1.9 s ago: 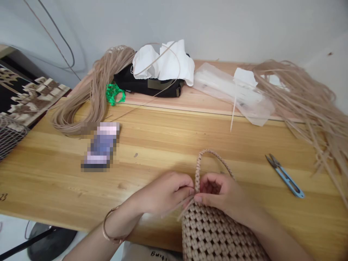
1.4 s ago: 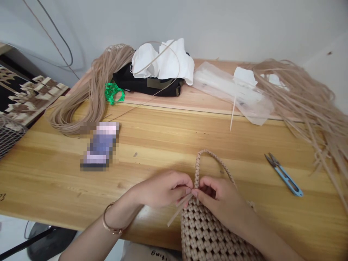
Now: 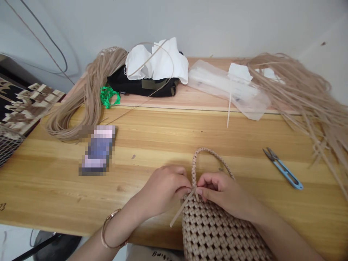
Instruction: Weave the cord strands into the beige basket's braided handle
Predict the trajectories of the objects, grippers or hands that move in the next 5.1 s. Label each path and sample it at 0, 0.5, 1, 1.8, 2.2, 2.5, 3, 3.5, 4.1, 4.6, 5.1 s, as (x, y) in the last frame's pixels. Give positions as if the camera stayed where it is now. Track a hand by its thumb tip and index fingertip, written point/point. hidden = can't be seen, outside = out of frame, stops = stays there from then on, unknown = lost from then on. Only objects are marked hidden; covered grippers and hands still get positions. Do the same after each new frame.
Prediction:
left hand: (187, 188)/(189, 195) (196, 191)/(199, 194) (200, 192)/(204, 191) (191, 186)/(199, 193) (192, 185)/(198, 192) (190, 186)/(196, 198) (189, 188)/(196, 192) (192, 199)/(197, 197) (199, 192)/(191, 203) (196, 190)/(192, 204) (199, 192)/(200, 189)
right hand: (197, 190)/(200, 197) (200, 188)/(202, 196) (202, 188)/(202, 194) (203, 187)/(208, 199) (202, 186)/(209, 199) (198, 187)/(207, 203) (201, 189)/(210, 205) (201, 187)/(207, 198) (201, 188)/(205, 200) (202, 187)/(199, 198) (205, 187)/(209, 201)

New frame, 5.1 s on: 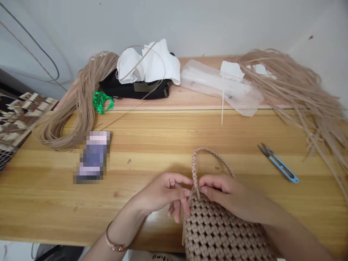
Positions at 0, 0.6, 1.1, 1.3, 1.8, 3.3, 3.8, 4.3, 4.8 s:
left hand: (195, 192)/(197, 189) (203, 195)/(196, 191) (202, 186)/(195, 189) (201, 185)/(195, 185) (200, 184)/(193, 183) (205, 187)/(193, 184) (196, 191)/(200, 188) stops
right hand: (201, 187)/(205, 202) (200, 188)/(206, 203) (206, 188)/(217, 204) (205, 185)/(206, 198) (206, 186)/(206, 188) (201, 188)/(198, 188) (199, 190)/(196, 187) stops

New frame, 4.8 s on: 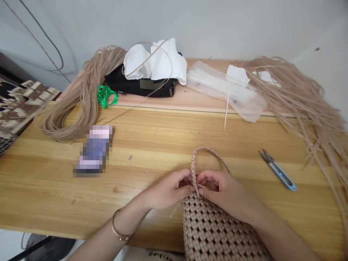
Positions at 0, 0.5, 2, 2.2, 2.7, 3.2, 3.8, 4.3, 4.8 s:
left hand: (196, 190)/(201, 187) (189, 185)/(193, 196) (187, 190)/(189, 199) (187, 191)/(186, 201) (189, 192)/(190, 201) (189, 192)/(191, 200) (188, 192)/(189, 202) (188, 196)/(190, 203) (189, 193)/(187, 202)
right hand: (200, 189)/(195, 189) (205, 189)/(198, 196) (206, 198)/(201, 204) (212, 216)/(194, 207) (193, 194)/(201, 197) (195, 196)/(201, 195) (193, 190)/(198, 203) (194, 191)/(199, 203) (194, 190)/(201, 203)

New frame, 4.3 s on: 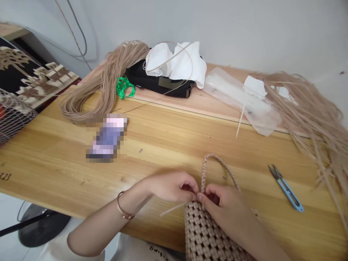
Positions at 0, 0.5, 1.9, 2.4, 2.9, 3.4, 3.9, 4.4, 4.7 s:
beige woven basket with braided handle: (217, 230) (217, 231) (223, 235) stops
left hand: (194, 197)/(196, 205) (196, 194)/(192, 203) (201, 199)/(204, 198) (201, 197)/(204, 198) (194, 193)/(198, 198) (192, 194)/(198, 203) (198, 202)/(197, 208) (199, 197)/(196, 210) (195, 197)/(194, 208)
right hand: (200, 193)/(203, 207) (200, 193)/(206, 207) (203, 197)/(193, 180) (199, 195)/(196, 190) (203, 198)/(207, 210) (207, 199)/(209, 213) (205, 204)/(209, 216) (204, 204)/(208, 219) (204, 205)/(206, 216)

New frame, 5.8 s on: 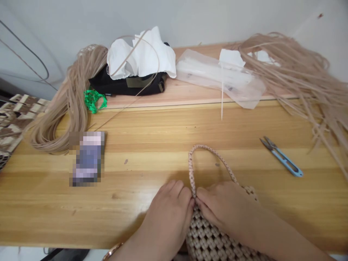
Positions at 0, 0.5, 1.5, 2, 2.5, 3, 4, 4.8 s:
beige woven basket with braided handle: (223, 225) (219, 225) (218, 223) (216, 225) (216, 226) (219, 227) (221, 227) (223, 228)
left hand: (189, 199)/(190, 210) (193, 153)/(196, 159) (192, 147)/(196, 150) (191, 139)/(192, 148) (197, 136)/(201, 147) (201, 139)/(206, 149) (217, 140)/(216, 142) (200, 144)/(210, 152)
right hand: (203, 199)/(205, 208) (196, 192)/(205, 205) (196, 192)/(202, 205) (193, 201)/(199, 213) (193, 205)/(195, 214) (194, 204)/(197, 214) (195, 202)/(198, 211) (197, 201)/(200, 213)

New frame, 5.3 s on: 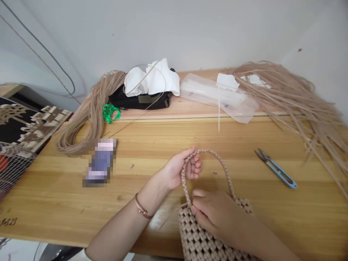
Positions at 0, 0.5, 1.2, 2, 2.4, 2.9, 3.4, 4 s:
left hand: (194, 148)/(196, 160) (186, 143)/(186, 164) (184, 169)/(193, 173) (193, 198)/(190, 207) (191, 203)/(191, 208) (189, 207)/(190, 212) (187, 208)/(192, 213) (191, 208)/(193, 212)
right hand: (194, 206)/(198, 218) (194, 205)/(198, 217) (195, 206)/(196, 216) (197, 205)/(202, 218) (200, 203)/(206, 217) (198, 204)/(206, 219) stops

